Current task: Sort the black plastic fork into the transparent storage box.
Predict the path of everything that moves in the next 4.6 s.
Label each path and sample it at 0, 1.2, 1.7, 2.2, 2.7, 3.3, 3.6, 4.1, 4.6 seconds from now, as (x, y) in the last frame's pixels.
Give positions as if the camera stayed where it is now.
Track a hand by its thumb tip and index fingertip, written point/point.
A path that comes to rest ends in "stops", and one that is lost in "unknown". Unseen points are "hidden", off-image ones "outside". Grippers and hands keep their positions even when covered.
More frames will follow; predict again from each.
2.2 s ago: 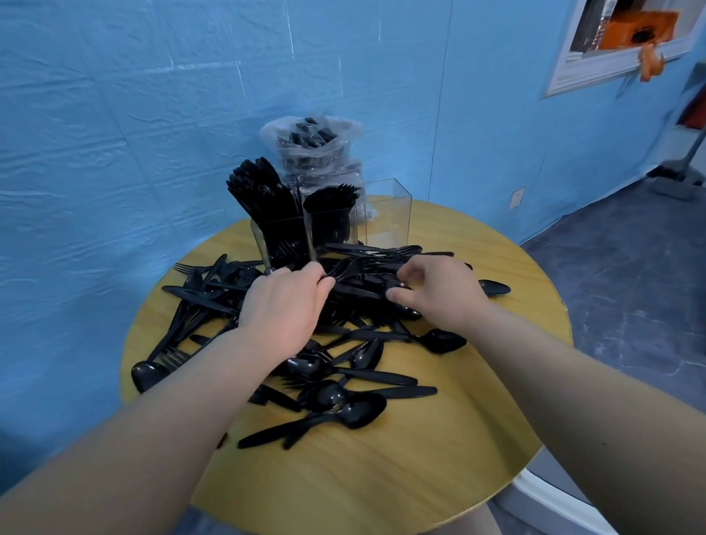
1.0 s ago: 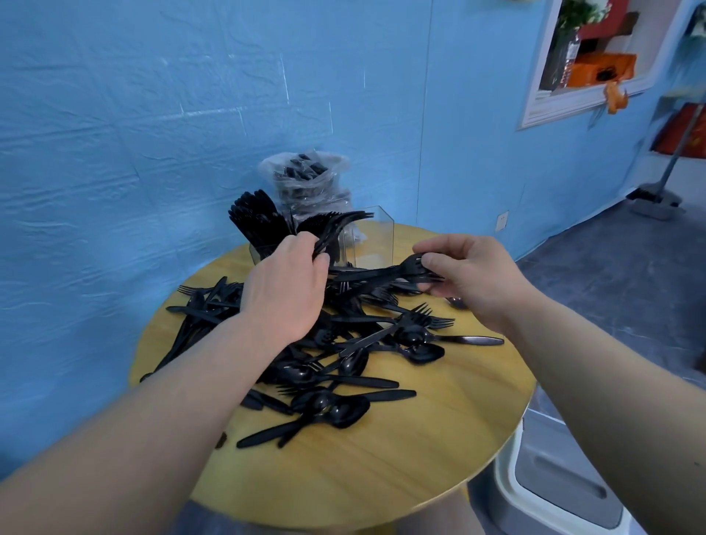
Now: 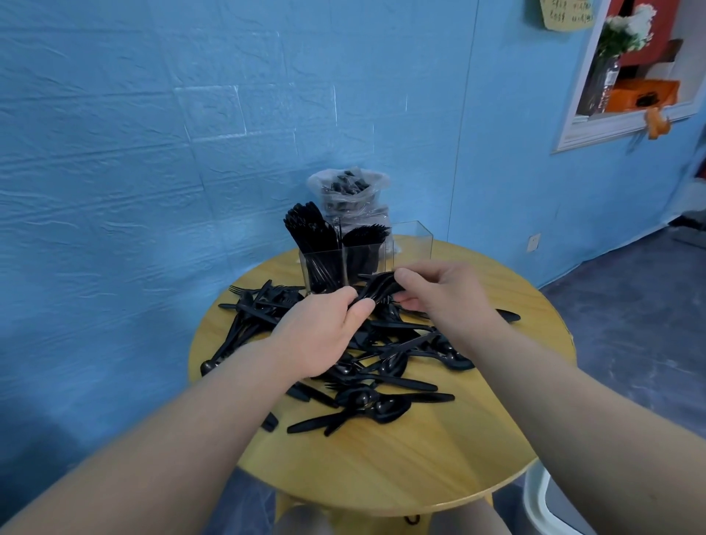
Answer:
bunch of black plastic forks: (373, 289) (395, 189) (348, 226) (353, 236) (362, 242) stops
black plastic fork: (373, 291) (395, 189) hidden hidden hidden hidden hidden hidden hidden
black plastic spoon: (350, 416) (350, 416) (350, 416) (350, 416) (350, 416) (348, 416) (363, 408) stops
left hand: (370, 297)/(353, 322) (344, 236)/(331, 205) (338, 255)/(331, 216) (334, 259)/(330, 220) (341, 289)/(340, 258) (350, 408)/(331, 381) (349, 403)/(336, 358) (329, 381)/(321, 348) (290, 375)/(302, 360)
right hand: (397, 271)/(388, 272) (426, 173)/(416, 163) (344, 221)/(342, 227) (361, 237)/(351, 228) (394, 267)/(386, 252) (392, 377)/(393, 356) (398, 380)/(397, 369) (433, 359)/(434, 346) (335, 364)/(346, 347)

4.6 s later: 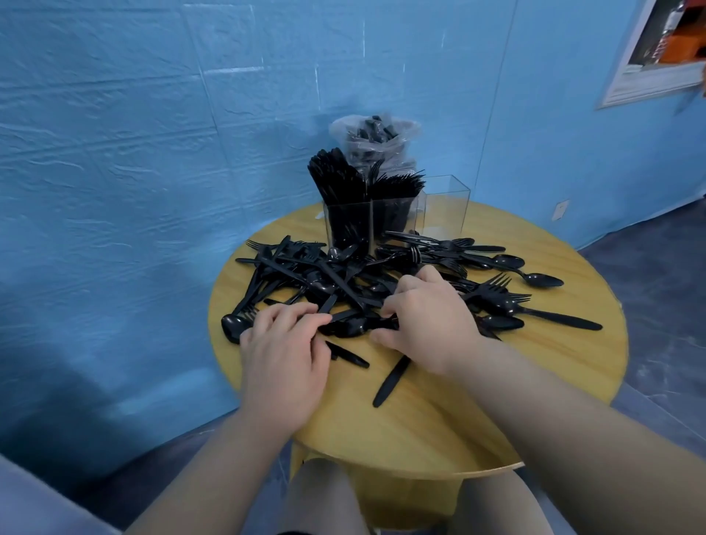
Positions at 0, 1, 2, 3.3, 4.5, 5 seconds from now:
bunch of black plastic forks: hidden (391, 260) (338, 299) (313, 290) (401, 255) (424, 130)
black plastic spoon: (448, 353) (452, 368) stops
left hand: (317, 332)/(328, 318) (376, 305)/(370, 263) (314, 322)/(322, 300) (289, 304)/(304, 304) (384, 263)/(371, 287) (387, 165)/(376, 144)
right hand: (364, 323)/(374, 307) (409, 237)/(409, 219) (420, 289)/(412, 285) (418, 279)/(413, 273) (442, 240)/(431, 224) (473, 95)/(458, 87)

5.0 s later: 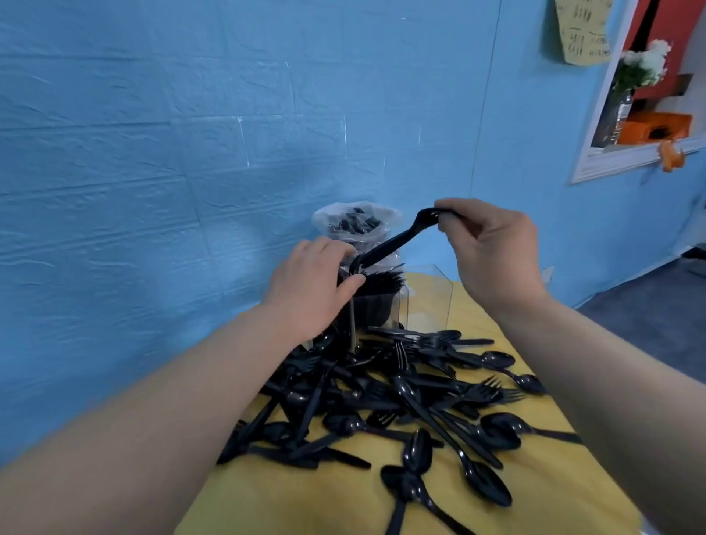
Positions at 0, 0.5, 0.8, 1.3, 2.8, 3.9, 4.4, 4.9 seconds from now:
bunch of black plastic forks: (399, 239) (371, 271) (362, 277) (374, 287) stops
bunch of black plastic forks: hidden hidden hidden hidden (472, 377) (454, 365) (365, 330) (367, 333)
left hand: (364, 272)/(353, 248) (364, 288)/(351, 255) (363, 290)/(350, 257) (355, 303)/(345, 257) (472, 384)/(462, 378) (435, 367)/(440, 370) (349, 337)/(355, 328) (347, 346)/(351, 355)
right hand: (444, 213)/(429, 206) (362, 268)/(357, 250) (345, 297)/(347, 248) (358, 278)/(360, 250) (509, 387)/(506, 377) (483, 351)/(486, 356) (397, 348)/(420, 351) (458, 367)/(458, 368)

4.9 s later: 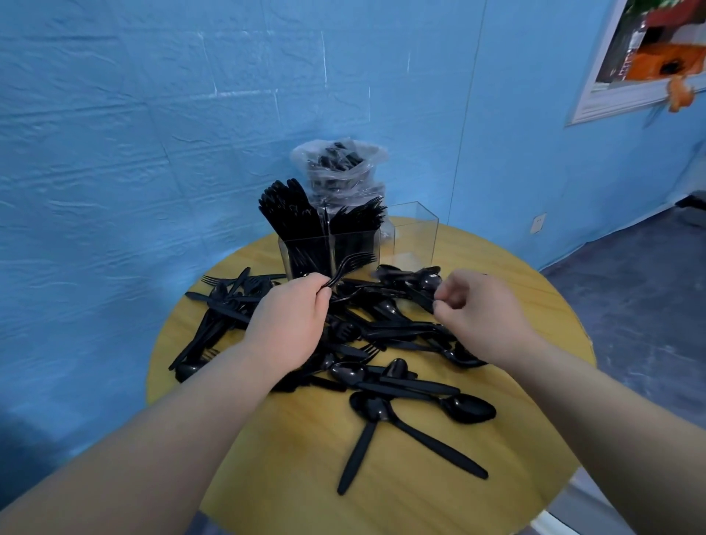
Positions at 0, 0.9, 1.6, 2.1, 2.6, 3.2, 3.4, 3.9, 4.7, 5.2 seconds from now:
bunch of black plastic forks: (344, 268) (311, 320) (353, 316) (366, 254) (342, 194) (351, 219) (350, 217) (352, 227) stops
left hand: (323, 281)/(329, 291) (295, 348)/(302, 314) (327, 335)/(345, 314) (346, 271)/(358, 270) (328, 225)/(316, 178) (325, 242)/(321, 193) (325, 239)/(322, 191) (320, 268)/(313, 218) (285, 376)/(289, 351) (281, 375)/(273, 326)
right hand: (436, 300)/(435, 301) (380, 322)/(384, 330) (387, 291)/(384, 294) (400, 241)/(382, 233) (362, 163)/(351, 159) (351, 240)/(360, 188) (351, 230)/(352, 194) (365, 244)/(367, 208) (351, 320)/(360, 312) (373, 314)/(371, 314)

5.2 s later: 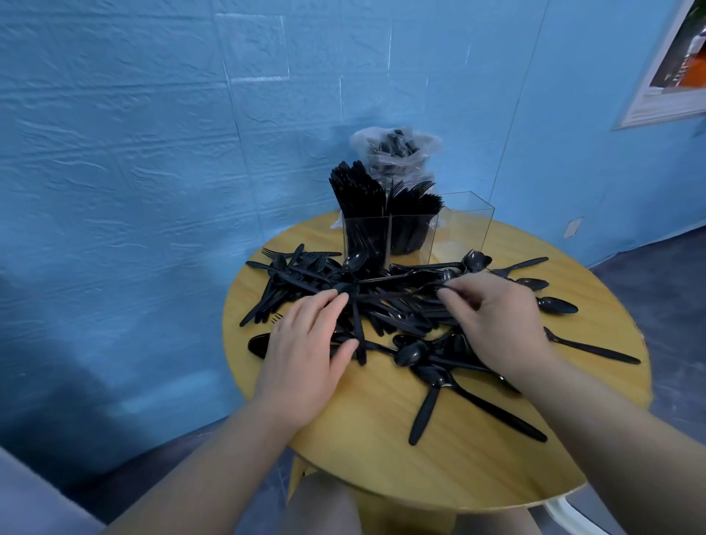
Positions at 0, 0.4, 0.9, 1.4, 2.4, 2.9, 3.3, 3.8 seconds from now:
bunch of black plastic forks: (399, 292) (342, 308) (275, 307) (273, 301) (309, 300) (314, 282) (326, 287) (284, 277)
black plastic fork: hidden hidden (302, 329) (305, 329) (373, 317) (356, 295) (329, 291) (283, 277)
black plastic spoon: (298, 352) (298, 352) (298, 347) (336, 352) (374, 369) stops
left hand: (351, 336)/(342, 293) (317, 320)/(327, 310) (267, 317)/(267, 327) (271, 310)/(269, 325) (282, 323)/(293, 340) (289, 305)/(311, 310) (293, 305)/(315, 321) (270, 298)/(281, 302)
right hand: (441, 287)/(437, 288) (381, 305)/(381, 298) (316, 354)/(322, 338) (312, 318)/(313, 322) (383, 310)/(374, 312) (374, 260)/(364, 251) (348, 270)/(363, 260) (351, 297)/(359, 276)

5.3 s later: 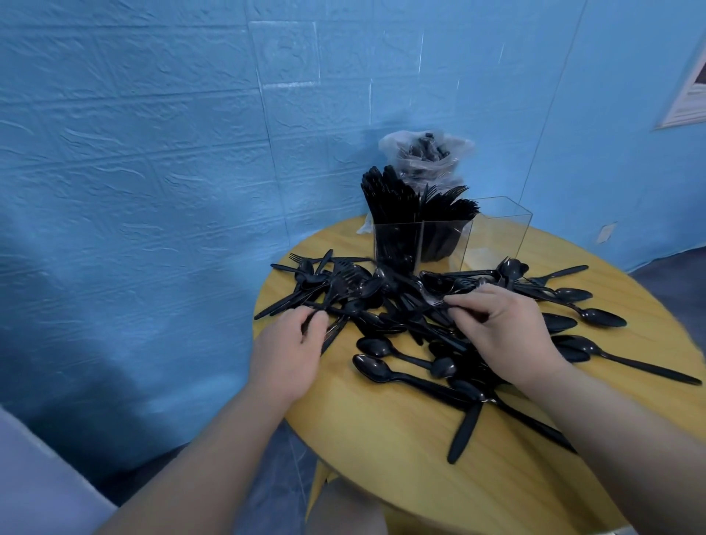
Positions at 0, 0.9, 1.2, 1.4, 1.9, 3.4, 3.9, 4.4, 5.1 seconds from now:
bunch of black plastic forks: (329, 296) (431, 268) (464, 216) (482, 147) (445, 198) (446, 204) (449, 215) stops
black plastic fork: (329, 296) (433, 268) (466, 214) (484, 146) hidden hidden hidden hidden hidden
left hand: (322, 309)/(328, 324) (413, 283)/(425, 311) (443, 228)/(448, 237) (437, 189)/(429, 150) (435, 217)/(428, 180) (420, 221)/(419, 172) (362, 330)/(353, 315) (394, 341)/(378, 301) (392, 338)/(370, 284)
right hand: (450, 310)/(441, 296) (457, 248)/(447, 235) (493, 206)/(480, 197) (537, 111)/(522, 105) (435, 189)/(431, 190) (440, 201)/(439, 172) (413, 327)/(414, 309) (474, 292)/(448, 272) (435, 306)/(428, 301)

